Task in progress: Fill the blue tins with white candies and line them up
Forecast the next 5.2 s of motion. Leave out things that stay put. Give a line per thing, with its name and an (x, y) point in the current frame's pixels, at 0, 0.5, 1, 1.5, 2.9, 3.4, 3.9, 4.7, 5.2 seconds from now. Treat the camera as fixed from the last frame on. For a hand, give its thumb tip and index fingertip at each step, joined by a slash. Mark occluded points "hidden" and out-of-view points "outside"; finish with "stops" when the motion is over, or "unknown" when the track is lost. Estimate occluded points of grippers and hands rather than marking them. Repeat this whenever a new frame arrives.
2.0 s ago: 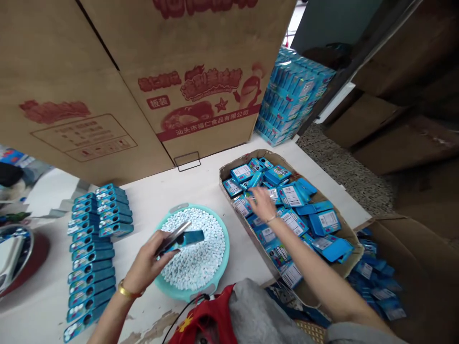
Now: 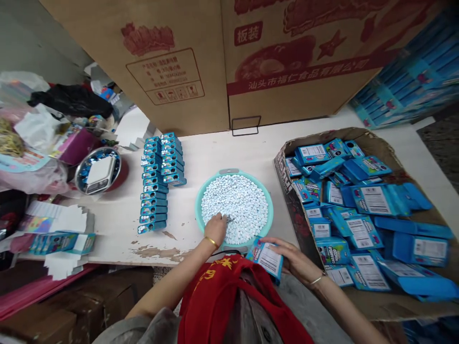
metal scoop: (227, 219) (233, 214) (234, 209) (246, 214) (238, 209) (244, 211) (233, 203) (246, 211) (221, 211)
blue candy box: (266, 258) (262, 243) (275, 215) (252, 214) (261, 207) (252, 210) (268, 206) (248, 208) (260, 202)
left hand: (226, 224)/(228, 220) (231, 218)/(232, 214) (229, 215)/(232, 206) (237, 220)/(243, 216) (229, 217)/(231, 211) (231, 213)/(231, 214) (228, 208)/(233, 205) (233, 217)/(236, 216) (215, 214)/(218, 213)
right hand: (272, 244)/(262, 238) (267, 255)/(261, 232) (275, 227)/(278, 213) (265, 225)/(257, 210) (270, 218)/(267, 204) (262, 222)/(257, 207) (275, 218)/(273, 204) (259, 219)/(253, 205) (270, 214)/(268, 201)

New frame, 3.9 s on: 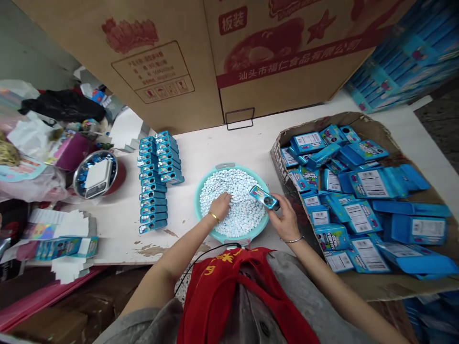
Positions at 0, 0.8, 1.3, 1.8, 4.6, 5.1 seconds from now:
metal scoop: (230, 198) (240, 204) (219, 206) (234, 206) (229, 204) (228, 207)
blue candy box: (264, 198) (244, 201) (255, 195) (269, 195) (169, 185) (169, 185)
blue candy box: hidden hidden hidden hidden (248, 197) (258, 201)
left hand: (226, 203)/(230, 200) (228, 210)/(232, 210) (213, 209)/(216, 209) (226, 212)/(228, 207) (230, 209)/(233, 203) (222, 212)/(224, 204)
right hand: (271, 209)/(268, 196) (256, 211)/(249, 198) (266, 206)/(263, 193) (272, 205)/(273, 193) (245, 194)/(249, 190) (253, 210)/(265, 189)

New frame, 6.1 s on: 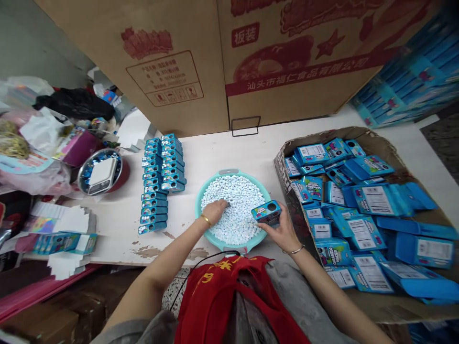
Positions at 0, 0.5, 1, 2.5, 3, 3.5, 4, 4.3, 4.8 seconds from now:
metal scoop: (227, 204) (233, 207) (241, 209) (246, 209) (220, 208) (237, 214) (240, 213) (235, 212) (231, 197)
blue candy box: (266, 212) (269, 213) (251, 213) (253, 212) (260, 205) (268, 203) (248, 215) (250, 215) (241, 203)
left hand: (222, 208)/(227, 206) (226, 213)/(228, 206) (227, 214)/(231, 211) (233, 213)/(234, 214) (212, 210)/(215, 210) (228, 217)/(230, 212) (228, 219)/(229, 220) (222, 218)/(223, 218) (226, 209)/(226, 199)
right hand: (258, 223)/(274, 201) (269, 220)/(276, 210) (253, 217)/(254, 208) (258, 219)/(256, 209) (264, 214)/(266, 204) (268, 211)/(273, 203) (254, 222)/(253, 212) (254, 222)/(253, 211) (290, 193)/(299, 182)

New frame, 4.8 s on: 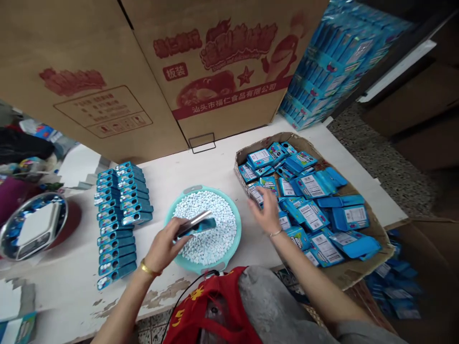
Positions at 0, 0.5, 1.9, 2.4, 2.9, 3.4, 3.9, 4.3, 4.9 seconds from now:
metal scoop: (194, 222) (139, 225) (209, 227) (200, 231) (207, 233) (198, 220) (202, 233) (204, 236) (191, 232)
blue candy box: (202, 226) (147, 229) (141, 231) stops
blue candy box: (256, 193) (259, 188) (241, 243) (227, 231) (219, 236) (234, 234) (235, 228) (219, 231) (231, 224)
left hand: (191, 236)/(190, 225) (141, 233)/(137, 227) (211, 232)/(211, 226) (192, 243)/(195, 234) (193, 240)/(196, 241) (195, 227)/(200, 222) (195, 243)/(197, 235) (191, 245)/(195, 240) (183, 237)/(188, 235)
right hand: (248, 203)/(253, 191) (259, 183)/(265, 184) (247, 237)/(230, 235) (222, 243)/(229, 217) (217, 244)/(220, 222) (225, 249)/(236, 217) (235, 236)/(240, 220) (224, 237)/(221, 226) (233, 232)/(235, 220)

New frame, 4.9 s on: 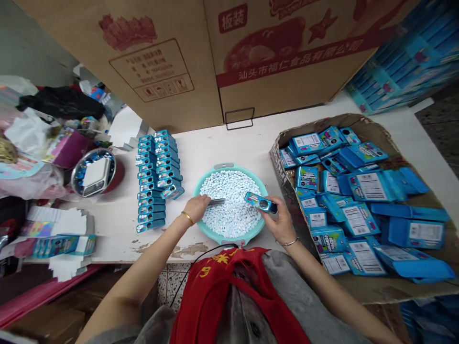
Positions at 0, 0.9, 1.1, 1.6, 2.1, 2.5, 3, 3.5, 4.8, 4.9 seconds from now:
metal scoop: (216, 202) (237, 205) (239, 205) (217, 207) (233, 209) (234, 207) (230, 203) (196, 183) (215, 218) (223, 215)
blue candy box: (260, 203) (249, 203) (244, 204) (258, 198) (266, 195) (243, 205) (240, 209) (207, 184) (167, 199) (167, 199)
blue candy box: hidden hidden hidden (286, 155) (286, 155) (286, 155) (286, 155) (286, 155) (283, 244) (273, 263)
left hand: (208, 204)/(212, 204) (224, 211)/(227, 206) (228, 209)/(230, 211) (211, 210)/(215, 208) (228, 215)/(230, 210) (219, 213)/(223, 211) (223, 213)/(224, 205) (195, 194)/(193, 184) (207, 223)/(211, 222) (216, 222)/(219, 221)
right hand: (262, 210)/(266, 199) (256, 211)/(254, 200) (252, 213)/(248, 202) (262, 206)/(264, 195) (265, 204)/(273, 194) (252, 214)/(247, 202) (248, 215)/(245, 202) (301, 153)/(306, 151) (299, 241)/(281, 211) (288, 258)/(271, 234)

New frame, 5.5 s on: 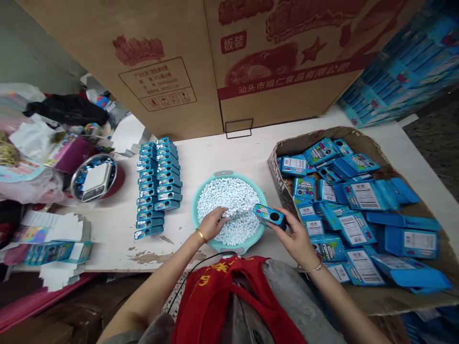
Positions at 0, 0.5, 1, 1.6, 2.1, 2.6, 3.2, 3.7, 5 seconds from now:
metal scoop: (233, 213) (235, 212) (224, 204) (234, 213) (239, 210) (215, 201) (231, 213) (242, 212) (236, 212)
blue candy box: (270, 216) (246, 212) (250, 212) (268, 209) (246, 211) (257, 207) (265, 207) (245, 211) (246, 212)
left hand: (227, 219)/(229, 211) (222, 217)/(229, 211) (212, 211)/(214, 208) (228, 217)/(229, 212) (223, 215)/(228, 212) (206, 204)/(211, 205) (223, 218)/(225, 213) (230, 216)/(232, 220) (222, 218)/(224, 215)
right hand: (271, 224)/(274, 209) (253, 221)/(248, 207) (256, 219)/(252, 207) (268, 217)/(271, 206) (252, 219)/(248, 206) (260, 216)/(261, 203) (267, 215)/(269, 203) (253, 220)/(248, 207) (253, 220)/(248, 208)

